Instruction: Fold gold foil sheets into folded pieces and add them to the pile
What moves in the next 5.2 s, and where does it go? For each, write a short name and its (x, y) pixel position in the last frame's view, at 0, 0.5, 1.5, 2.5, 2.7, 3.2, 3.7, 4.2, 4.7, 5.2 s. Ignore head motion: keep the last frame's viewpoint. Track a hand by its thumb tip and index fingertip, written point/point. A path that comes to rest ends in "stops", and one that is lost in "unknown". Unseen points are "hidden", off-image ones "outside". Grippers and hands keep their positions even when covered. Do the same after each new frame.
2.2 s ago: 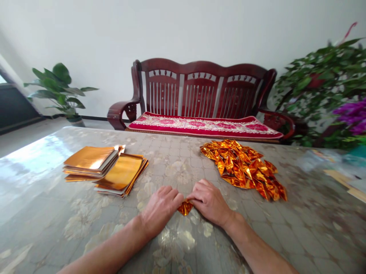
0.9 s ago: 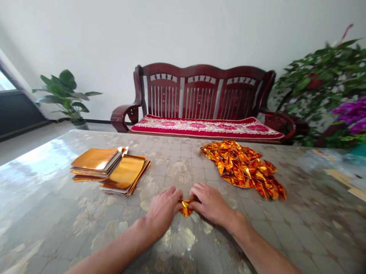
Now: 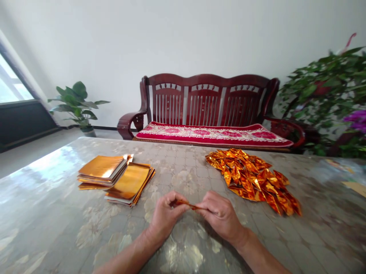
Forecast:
folded gold foil piece: (190, 205) (183, 202) (189, 204) (194, 209) (194, 211) (194, 217) (194, 220) (195, 220) (199, 207) (203, 206)
left hand: (188, 204)/(186, 205) (184, 195)/(183, 200) (183, 191)/(189, 192) (194, 201)/(194, 211) (194, 200)/(194, 208) (194, 201)/(196, 208) (197, 203)/(193, 211) (195, 203)/(196, 211) (192, 197)/(198, 202) (191, 212)/(202, 214)
right hand: (197, 207)/(195, 211) (199, 217)/(186, 207) (200, 194)/(200, 197) (198, 198)/(198, 202) (198, 196)/(199, 199) (201, 194)/(198, 203) (196, 198)/(196, 205) (198, 199)/(198, 205) (205, 188)/(206, 194) (204, 189)/(205, 197)

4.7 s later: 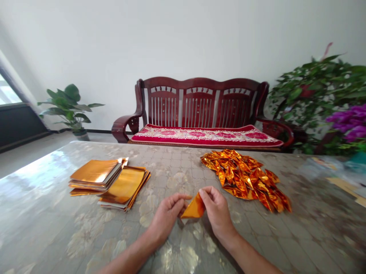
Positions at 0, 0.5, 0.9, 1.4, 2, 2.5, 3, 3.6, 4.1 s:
folded gold foil piece: (194, 208) (197, 207) (191, 203) (184, 202) (186, 207) (188, 212) (190, 210) (190, 204) (189, 210)
left hand: (187, 199)/(193, 203) (186, 213)/(196, 215) (180, 206)/(183, 210) (171, 200)/(172, 200) (182, 208)/(182, 200) (190, 217)/(183, 212) (193, 215)/(188, 214) (186, 205)/(184, 209) (187, 204)/(187, 209)
right hand: (200, 189)/(201, 195) (198, 190)/(200, 198) (199, 189)/(201, 194) (196, 202)/(193, 200) (195, 203)/(194, 203) (194, 206)/(193, 207) (193, 208)/(189, 208) (185, 206)/(188, 208) (190, 201)/(192, 203)

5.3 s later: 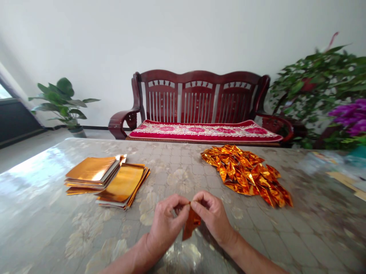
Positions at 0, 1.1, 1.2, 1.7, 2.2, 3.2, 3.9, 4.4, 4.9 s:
folded gold foil piece: (191, 220) (192, 217) (192, 219) (192, 207) (191, 196) (184, 194) stops
left hand: (187, 204)/(189, 210) (187, 201)/(189, 204) (186, 200)/(187, 206) (190, 200)/(194, 199) (191, 198)/(194, 197) (173, 194)/(169, 183) (174, 193)/(176, 193) (169, 192)/(173, 186) (166, 193)/(167, 185)
right hand: (192, 201)/(194, 208) (193, 198)/(193, 207) (193, 198)/(193, 206) (196, 191)/(196, 199) (199, 189)/(197, 193) (197, 193)/(198, 196) (195, 192)/(199, 194) (196, 196)/(197, 199) (198, 193)/(199, 195)

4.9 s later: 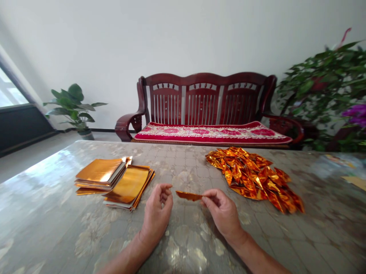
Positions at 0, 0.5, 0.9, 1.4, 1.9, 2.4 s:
left hand: (171, 195)/(172, 188) (177, 199)/(180, 193) (180, 204)/(186, 196) (179, 206)/(192, 200) (183, 204)/(190, 205) (185, 202)/(187, 205)
right hand: (204, 196)/(204, 198) (201, 201)/(201, 204) (202, 202)/(199, 206) (203, 203)/(194, 201) stops

